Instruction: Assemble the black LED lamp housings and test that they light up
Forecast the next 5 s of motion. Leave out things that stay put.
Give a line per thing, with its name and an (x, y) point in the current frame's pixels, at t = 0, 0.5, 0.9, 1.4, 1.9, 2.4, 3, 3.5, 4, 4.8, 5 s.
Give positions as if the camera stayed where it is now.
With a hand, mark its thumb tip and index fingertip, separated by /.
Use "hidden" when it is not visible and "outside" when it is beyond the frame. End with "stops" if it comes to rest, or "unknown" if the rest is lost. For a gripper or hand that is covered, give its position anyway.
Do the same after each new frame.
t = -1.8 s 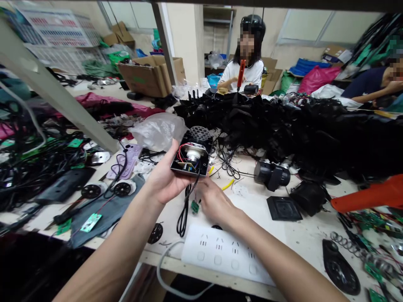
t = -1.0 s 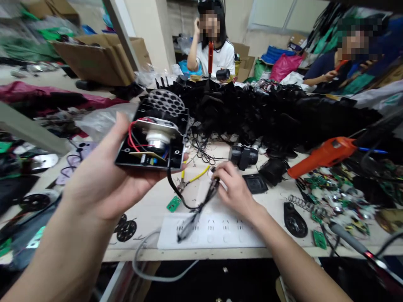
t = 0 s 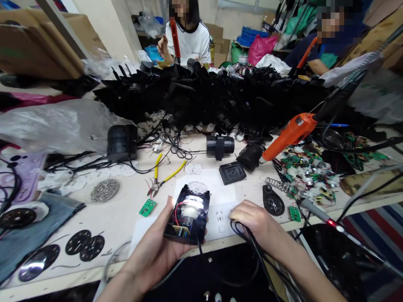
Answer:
black LED lamp housing: (188, 216) (188, 211) (187, 209) (187, 209) (187, 208) (189, 203) (191, 201) (195, 201) (185, 209) stops
black power cord with plug: (243, 232) (240, 226) (239, 225) (239, 225) (239, 225) (238, 225) (238, 224) (233, 233) stops
left hand: (180, 201)/(197, 208) (180, 198)/(194, 202) (182, 196)/(196, 202) (182, 197)/(195, 203) (181, 193)/(195, 202) (179, 189)/(195, 196) (180, 186)/(194, 191) (183, 187)/(200, 191) unknown
right hand: (235, 220)/(229, 225) (237, 218)/(233, 218) (235, 217)/(232, 218) (236, 216)/(232, 217) (235, 217)/(232, 216) (236, 217)/(233, 217) (237, 219)/(232, 216) (237, 198)/(223, 199) (200, 198)/(191, 209) stops

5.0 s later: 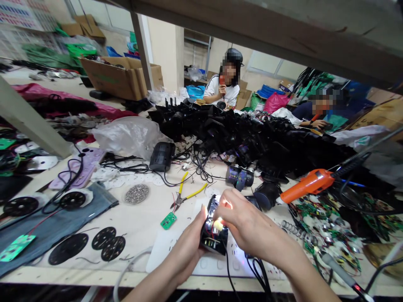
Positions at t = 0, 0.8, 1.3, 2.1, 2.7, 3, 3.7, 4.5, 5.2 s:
black LED lamp housing: (215, 227) (214, 223) (214, 223) (211, 218) (213, 219) (215, 219) (214, 214) (210, 213) (209, 214)
left hand: (207, 205)/(219, 210) (206, 203)/(219, 211) (206, 203)/(219, 212) (202, 201)/(217, 212) (204, 201)/(220, 211) (205, 200)/(221, 211) (202, 199)/(218, 204) (201, 198)/(214, 203) (207, 199)/(214, 206)
right hand: (230, 217)/(223, 228) (225, 212)/(218, 220) (227, 214)/(223, 224) (240, 210)/(236, 218) (229, 214)/(229, 216) (232, 212)/(230, 217) (232, 211)/(229, 220) (231, 210)/(225, 215) (231, 214)/(224, 218)

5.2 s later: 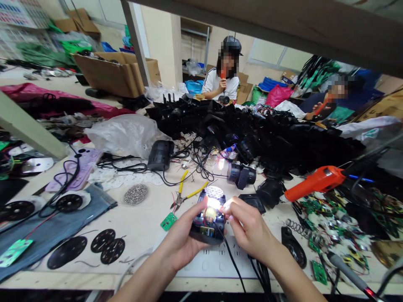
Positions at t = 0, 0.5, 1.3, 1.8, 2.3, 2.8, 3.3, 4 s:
black LED lamp housing: (210, 216) (212, 215) (211, 217) (207, 219) (202, 212) (200, 206) (202, 205) (212, 196)
left hand: (207, 199)/(215, 206) (209, 201)/(216, 206) (209, 208)/(212, 200) (206, 221)/(202, 198) (201, 226)/(198, 194) (195, 215)/(201, 197) (194, 219)/(207, 195) (211, 210)/(214, 190)
right hand: (233, 215)/(225, 220) (234, 215)/(224, 218) (229, 215)/(227, 224) (227, 226)/(219, 231) (223, 221)/(216, 229) (223, 214)/(215, 217) (219, 212)/(226, 219) (228, 202)/(229, 209)

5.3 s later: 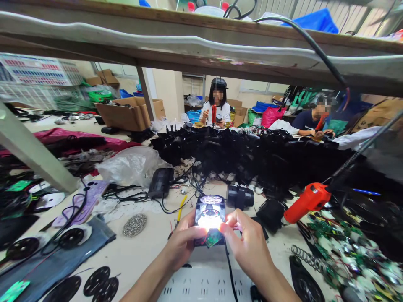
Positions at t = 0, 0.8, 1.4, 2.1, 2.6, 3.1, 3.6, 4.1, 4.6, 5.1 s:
black LED lamp housing: (210, 220) (210, 228) (207, 238) (203, 245) (203, 247) (201, 245) (201, 246) (207, 239) stops
right hand: (225, 222)/(228, 232) (222, 222)/(230, 236) (236, 240)/(245, 259) (275, 264)/(276, 268) unknown

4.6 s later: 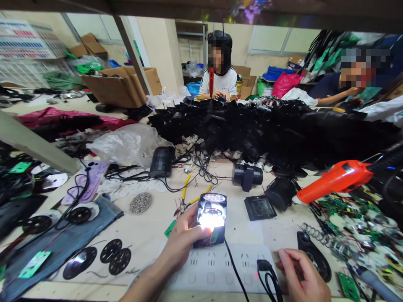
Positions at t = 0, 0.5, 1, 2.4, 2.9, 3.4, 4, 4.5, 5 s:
black LED lamp housing: (210, 220) (209, 220) (210, 217) (221, 223) (221, 223) (219, 220) (223, 232) outside outside
black power cord with plug: (269, 276) (269, 276) hidden (273, 295) (267, 286) (262, 278) stops
left hand: (212, 230)/(214, 207) (208, 223)/(210, 215) (207, 213)/(208, 208) (221, 219)/(217, 212) (222, 218)/(216, 214) (216, 212)/(218, 211) (219, 220)/(221, 220) outside outside
right hand: (284, 253)/(280, 256) (288, 253)/(284, 255) (238, 252)/(241, 234) (245, 247)/(239, 243) (244, 246)/(235, 247) (242, 252)/(233, 236) (250, 273)/(237, 267) unknown

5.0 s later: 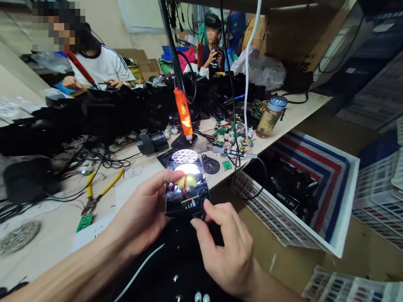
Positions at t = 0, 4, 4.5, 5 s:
black LED lamp housing: (186, 185) (215, 206) stops
right hand: (201, 222)/(201, 207) (224, 229)/(220, 224) stops

